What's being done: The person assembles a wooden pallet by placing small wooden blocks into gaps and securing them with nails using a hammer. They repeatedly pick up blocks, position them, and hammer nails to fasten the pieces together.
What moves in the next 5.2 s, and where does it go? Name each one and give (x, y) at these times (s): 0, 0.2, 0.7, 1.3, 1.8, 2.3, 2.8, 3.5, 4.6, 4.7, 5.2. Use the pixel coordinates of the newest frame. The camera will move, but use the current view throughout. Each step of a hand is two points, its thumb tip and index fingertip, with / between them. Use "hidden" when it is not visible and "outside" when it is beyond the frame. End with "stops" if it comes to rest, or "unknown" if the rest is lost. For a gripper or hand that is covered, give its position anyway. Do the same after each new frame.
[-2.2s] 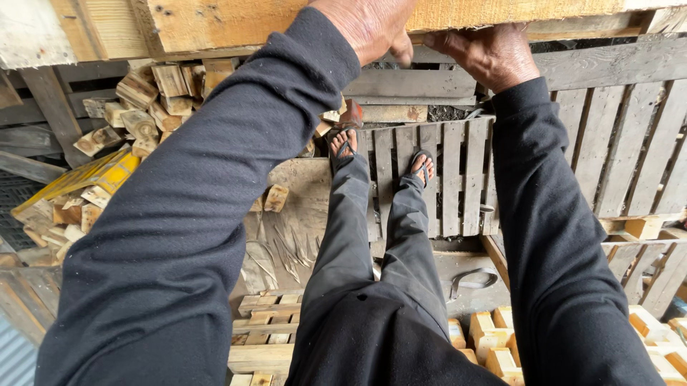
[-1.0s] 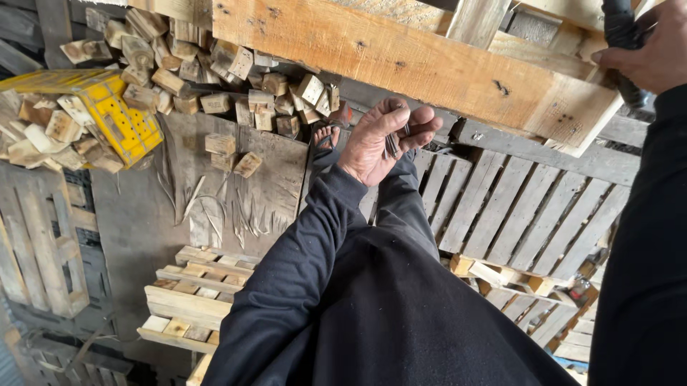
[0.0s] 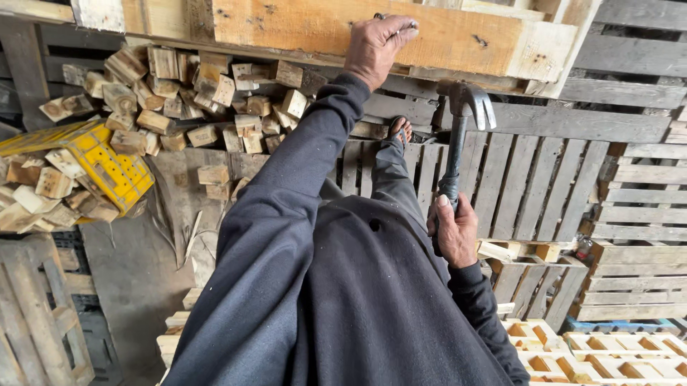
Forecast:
claw hammer with black handle: (456, 150) (482, 125) (459, 89) (457, 83) (455, 98) (459, 88) (466, 81) (457, 84) (435, 7) outside outside
orange wooden plank with blocks: (397, 34) (397, 34) (397, 34) (402, 25) (406, 24) (404, 13) (398, 8) (398, 8) outside outside (383, 3)
bunch of metal nails: (401, 30) (414, 26) (404, 35) hidden hidden hidden hidden outside hidden hidden hidden
left hand: (415, 32)/(416, 23) (426, 32)/(426, 24) (422, 33)/(426, 23) outside outside outside outside outside unknown
right hand: (444, 196)/(438, 198) (465, 176)/(459, 176) (456, 144)/(452, 153) (465, 128)/(464, 137) (454, 138)/(452, 149) (461, 136)/(458, 142) (464, 138)/(456, 148) (442, 132)/(440, 137) (463, 67)/(464, 76) (507, 66)/(492, 69) (657, 91)/(605, 52)

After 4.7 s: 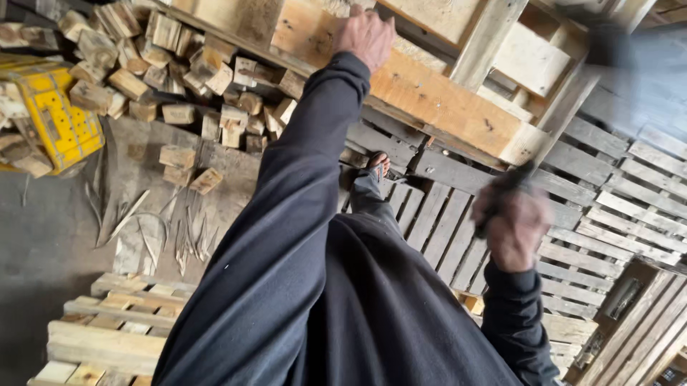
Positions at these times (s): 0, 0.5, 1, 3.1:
claw hammer with black handle: (564, 118) (619, 209) (512, 138) hidden
orange wooden plank with blocks: (413, 88) (415, 92) (413, 89) (403, 58)
left hand: (396, 16)/(372, 37) (396, 22)/(367, 42) (388, 17)/(361, 38) (293, 41)/(294, 10)
right hand: (506, 197)/(493, 190) (593, 253)/(568, 214) (482, 189)/(459, 189) (401, 65)/(387, 74)

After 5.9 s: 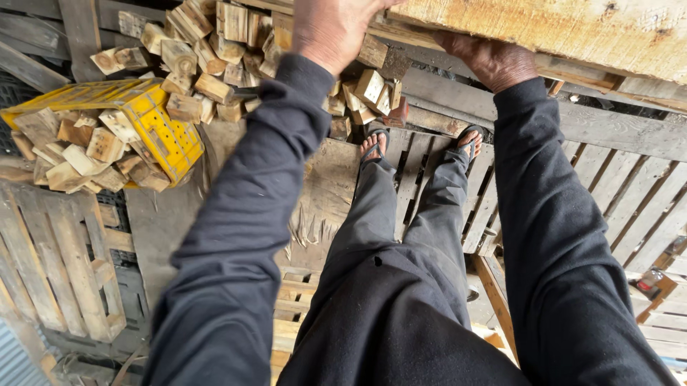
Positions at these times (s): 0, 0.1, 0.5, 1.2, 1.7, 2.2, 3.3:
claw hammer with black handle: hidden hidden hidden outside outside (584, 87) (613, 38)
orange wooden plank with blocks: (547, 30) (554, 25) (562, 23) (660, 12) stops
bunch of metal nails: hidden hidden hidden (616, 93) (588, 69) outside outside
right hand: (444, 35)/(438, 9) (434, 45)/(445, 9) (462, 29)/(427, 13) outside outside (559, 177)/(556, 179) (602, 143)/(582, 147)

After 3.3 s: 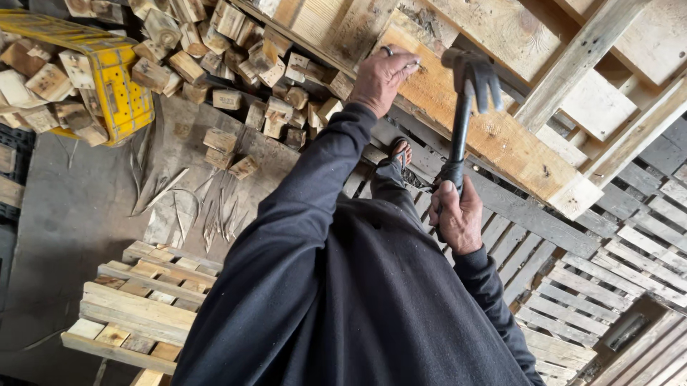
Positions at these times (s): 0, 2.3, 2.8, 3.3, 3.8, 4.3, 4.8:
claw hammer with black handle: (460, 129) (466, 87) (471, 86) (467, 107) (481, 113) (554, 100) (470, 110)
right hand: (448, 180)/(443, 183) (484, 105)/(460, 130) (490, 98)/(467, 124) (484, 127)/(458, 147) (487, 168)/(471, 173) (526, 178)/(499, 180) (463, 166)/(458, 170)

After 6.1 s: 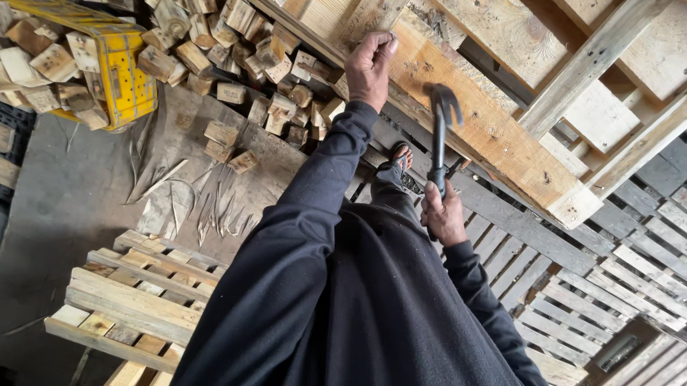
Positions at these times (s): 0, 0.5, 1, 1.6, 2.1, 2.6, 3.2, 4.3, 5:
claw hammer with black handle: (439, 145) (435, 117) (441, 110) (411, 106) (415, 103) (405, 99) (565, 101) hidden (437, 219)
orange wooden plank with blocks: (488, 123) (488, 123) (484, 121) (479, 117) (486, 121) (480, 119) (475, 122) (309, 165) (226, 291)
left hand: (396, 43)/(396, 40) (401, 54)/(400, 54) (416, 6)/(408, 8) (414, 4)/(393, 28) (426, 19)/(413, 17) outside/(387, 31) (352, 59)/(350, 66) (282, 182)/(289, 159) (213, 297)/(228, 282)
right hand: (430, 184)/(431, 182) (431, 168)/(430, 165) (436, 169)/(434, 168) (425, 154)/(419, 165) (427, 151)/(422, 164) (427, 159)/(428, 168) (531, 152)/(550, 151) (378, 149)/(385, 144) (235, 289)/(250, 274)

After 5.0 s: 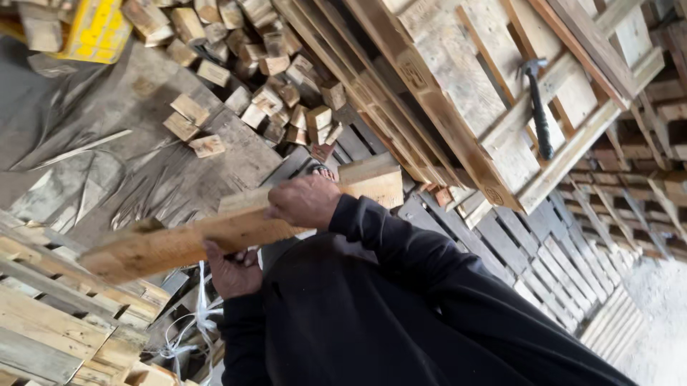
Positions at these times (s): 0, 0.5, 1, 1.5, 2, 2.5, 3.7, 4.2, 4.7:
orange wooden plank with blocks: (245, 225) (243, 195) (187, 260) (102, 331) outside outside hidden hidden hidden
bunch of metal nails: hidden hidden hidden hidden hidden hidden (237, 251) (313, 118) hidden
left hand: (203, 248)/(219, 238) (247, 179)/(258, 173) (206, 281)/(218, 274) (137, 318)/(143, 309) outside/(132, 367) (109, 382)/(119, 347) (211, 236)/(222, 241) (296, 102)/(298, 95) outside/(273, 5)
right hand: (267, 216)/(284, 204) (295, 182)/(301, 171) (205, 252)/(183, 247) (105, 315)/(24, 294) outside (11, 338)/outside (202, 239)/(195, 235) (321, 125)/(314, 116) (368, 108)/(362, 107)

